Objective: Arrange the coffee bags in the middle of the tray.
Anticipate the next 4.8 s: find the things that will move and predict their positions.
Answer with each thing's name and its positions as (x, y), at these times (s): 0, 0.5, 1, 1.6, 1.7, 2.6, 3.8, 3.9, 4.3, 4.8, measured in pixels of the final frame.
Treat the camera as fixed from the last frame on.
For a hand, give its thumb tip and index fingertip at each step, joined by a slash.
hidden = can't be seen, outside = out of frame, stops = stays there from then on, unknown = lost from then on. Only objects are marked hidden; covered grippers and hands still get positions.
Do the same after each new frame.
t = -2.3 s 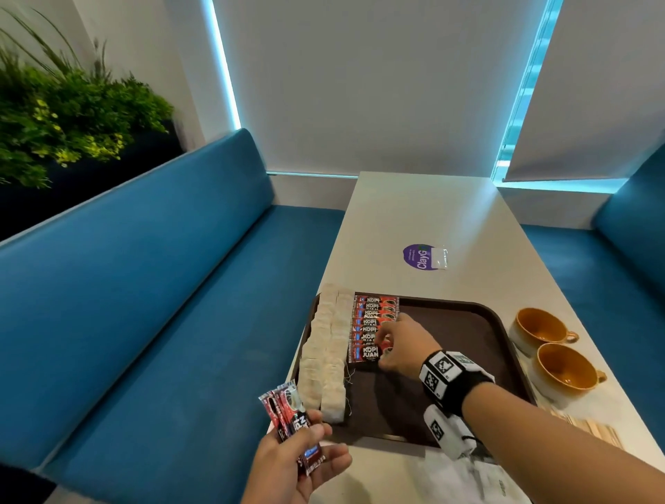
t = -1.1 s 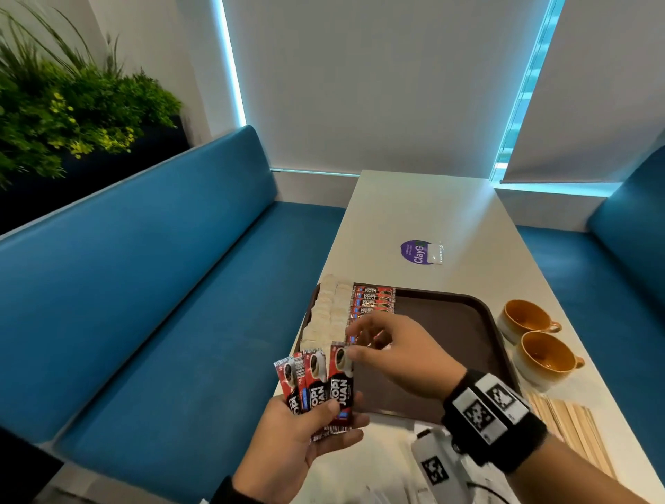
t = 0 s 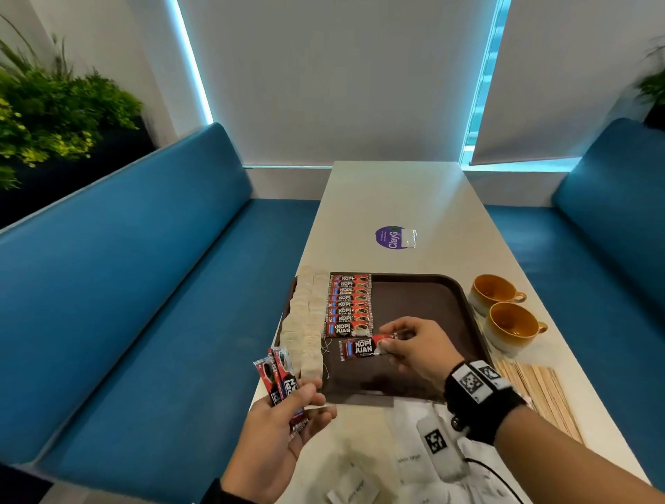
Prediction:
red and black coffee sachet: (366, 347) (345, 334) (345, 338) stops
red and black coffee sachet: hidden hidden hidden (308, 377) (316, 375) (365, 350) (346, 348) stops
red and black coffee sachet: hidden hidden hidden hidden hidden (284, 383) (293, 393) (293, 392) (294, 392) (319, 377)
bunch of coffee sachets: (282, 385) (289, 392) (289, 391) (280, 385) (285, 385) (270, 384) (275, 396) (275, 395) (277, 396) (294, 383)
left hand: (313, 388)/(322, 386) (323, 401)/(330, 402) (322, 396)/(328, 397) (314, 406)/(326, 380) (324, 403)/(331, 378) (312, 388)/(313, 385) (307, 412)/(317, 395) (307, 411)/(317, 395) (311, 410)/(319, 396) (320, 406)/(329, 394)
right hand: (381, 347)/(383, 337) (356, 333)/(360, 328) (359, 339)/(366, 331) (359, 305)/(363, 308) (349, 319)/(352, 321) (392, 355)/(385, 353) (367, 352)/(373, 343) (367, 352)/(373, 342) (367, 346)/(376, 335) (333, 339)/(340, 334)

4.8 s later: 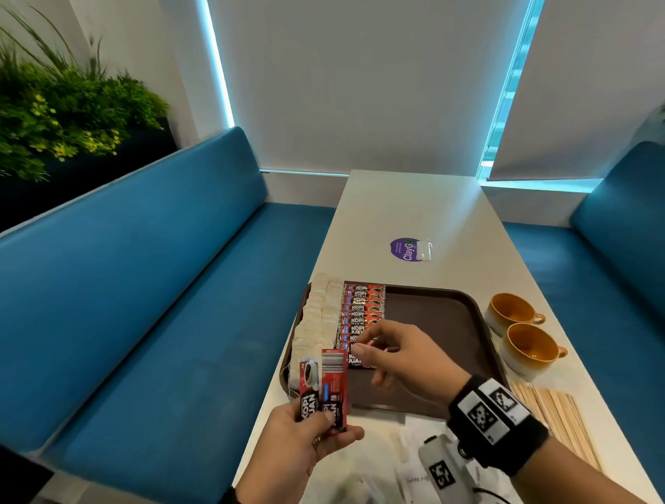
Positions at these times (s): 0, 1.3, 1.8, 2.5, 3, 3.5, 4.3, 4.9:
red and black coffee sachet: (334, 389) (365, 399) (361, 378) (360, 368) (361, 372) (360, 367) stops
bunch of coffee sachets: (309, 393) (302, 386) (297, 383) (284, 393) (287, 394) (325, 394) (376, 389) (369, 369)
left hand: (334, 418)/(343, 406) (358, 404)/(333, 407) (342, 401)/(315, 399) (317, 408)/(294, 414) (319, 409)/(299, 416) (314, 404)/(336, 387) (370, 418)/(356, 402) (359, 410)/(354, 393)
right hand: (351, 350)/(358, 345) (389, 412)/(387, 402) (380, 385)/(385, 371) (373, 369)/(383, 361) (374, 372)/(389, 363) (359, 353)/(366, 360) (421, 404)/(399, 391) (396, 381)/(397, 376)

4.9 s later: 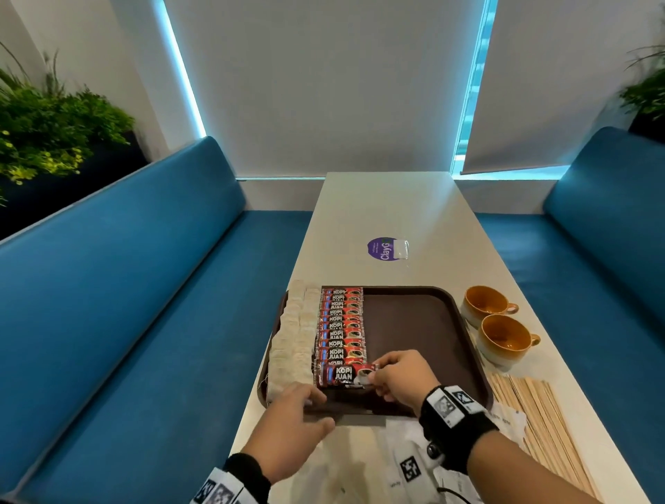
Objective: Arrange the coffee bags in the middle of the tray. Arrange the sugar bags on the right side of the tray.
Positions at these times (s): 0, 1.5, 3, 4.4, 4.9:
left hand: (335, 418)/(329, 401) outside/(347, 463) outside outside/(495, 497) outside/(451, 498)
right hand: (373, 384)/(374, 379) (390, 385)/(395, 387) (480, 501)/(469, 460) (519, 473)/(508, 467) (513, 482)/(502, 454)

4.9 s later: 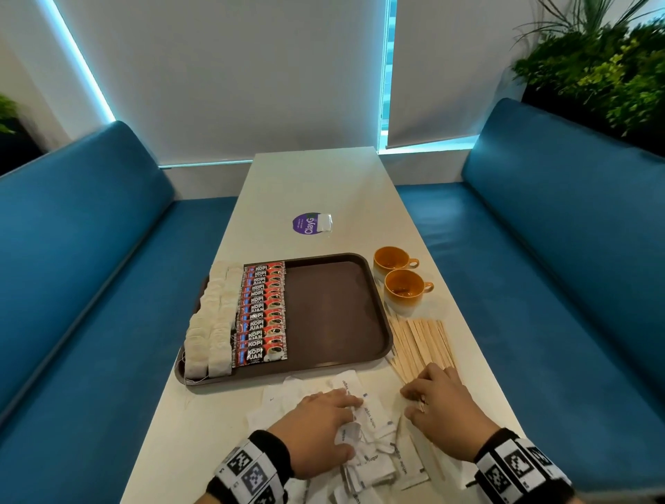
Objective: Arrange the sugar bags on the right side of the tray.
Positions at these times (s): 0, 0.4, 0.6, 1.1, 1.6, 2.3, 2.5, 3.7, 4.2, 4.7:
bunch of white sugar packets: hidden hidden hidden (267, 502) (240, 467) (202, 476) (198, 454) (242, 443) (248, 455) (248, 448)
left hand: (354, 448)/(353, 427) (318, 469)/(311, 455) unknown
right hand: (399, 402)/(395, 383) (388, 477)/(377, 453) (366, 482)/(359, 449) (344, 472)/(334, 448) (310, 463)/(303, 462) (285, 489)/(288, 467) outside/(277, 488) outside/(273, 481) (291, 475)/(278, 465) (317, 431)/(320, 436)

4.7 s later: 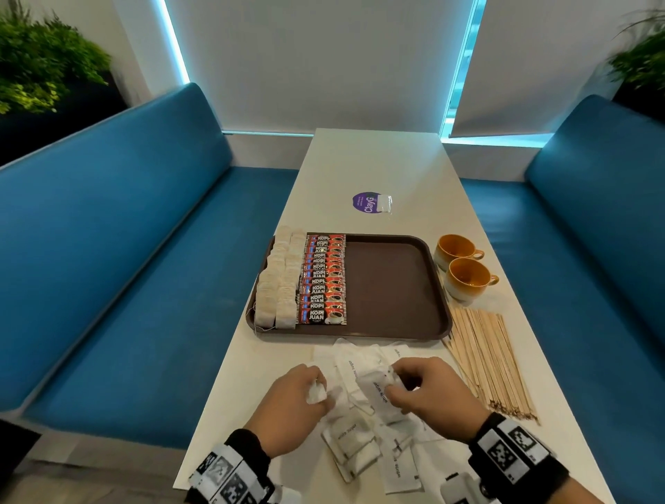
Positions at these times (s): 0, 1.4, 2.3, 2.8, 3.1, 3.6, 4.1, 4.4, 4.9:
bunch of white sugar packets: (317, 393) (311, 390) (285, 382) (320, 396) (321, 388) (348, 361) (339, 368) (305, 372) (295, 363)
left hand: (334, 393)/(323, 396) (334, 403)/(325, 376) (302, 380)/(297, 377) (344, 404)/(346, 362) (346, 394)/(342, 364) (361, 364)/(355, 342) (354, 377)/(348, 362) (318, 369)/(313, 355) (307, 380)/(306, 367)
right hand: (386, 390)/(388, 394) (341, 435)/(328, 423) (344, 439)/(339, 431) (342, 390)/(344, 387) (361, 400)/(350, 385) (381, 404)/(391, 369) (401, 395)/(416, 397) (432, 381)/(420, 368) (356, 373)/(376, 363)

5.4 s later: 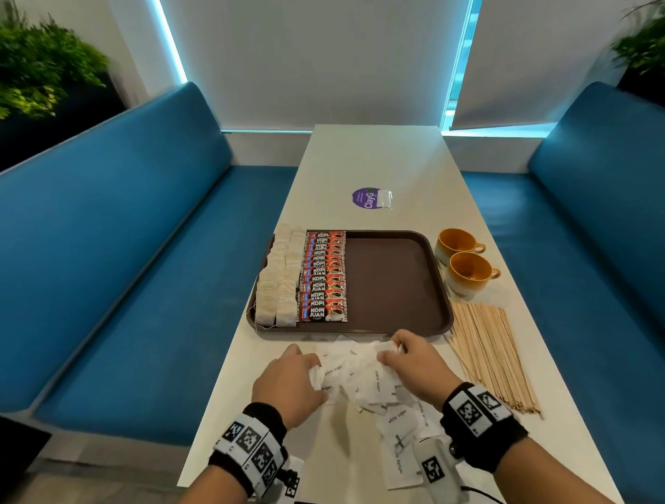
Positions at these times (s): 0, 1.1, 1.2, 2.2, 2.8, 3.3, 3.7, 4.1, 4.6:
bunch of white sugar packets: (318, 374) (325, 378) (325, 377) (319, 374) (335, 379) (337, 372) (318, 346) (313, 316) hidden
white sugar packet: hidden (343, 349) (344, 349) (360, 339) (370, 354) (370, 340) (376, 296) (373, 237) hidden
left hand: (332, 387)/(322, 363) (342, 358)/(347, 347) (341, 359)/(345, 347) (328, 359)/(338, 339) (356, 355)/(353, 353) (357, 352)/(350, 353) (329, 319)/(331, 321) (337, 313)/(338, 303) unknown
right hand: (380, 353)/(391, 354) (355, 366)/(358, 352) (359, 359)/(361, 340) (375, 341)/(367, 337) (380, 352)/(372, 336) (380, 339)/(385, 317) (387, 296)/(383, 289) (381, 240)/(383, 234) unknown

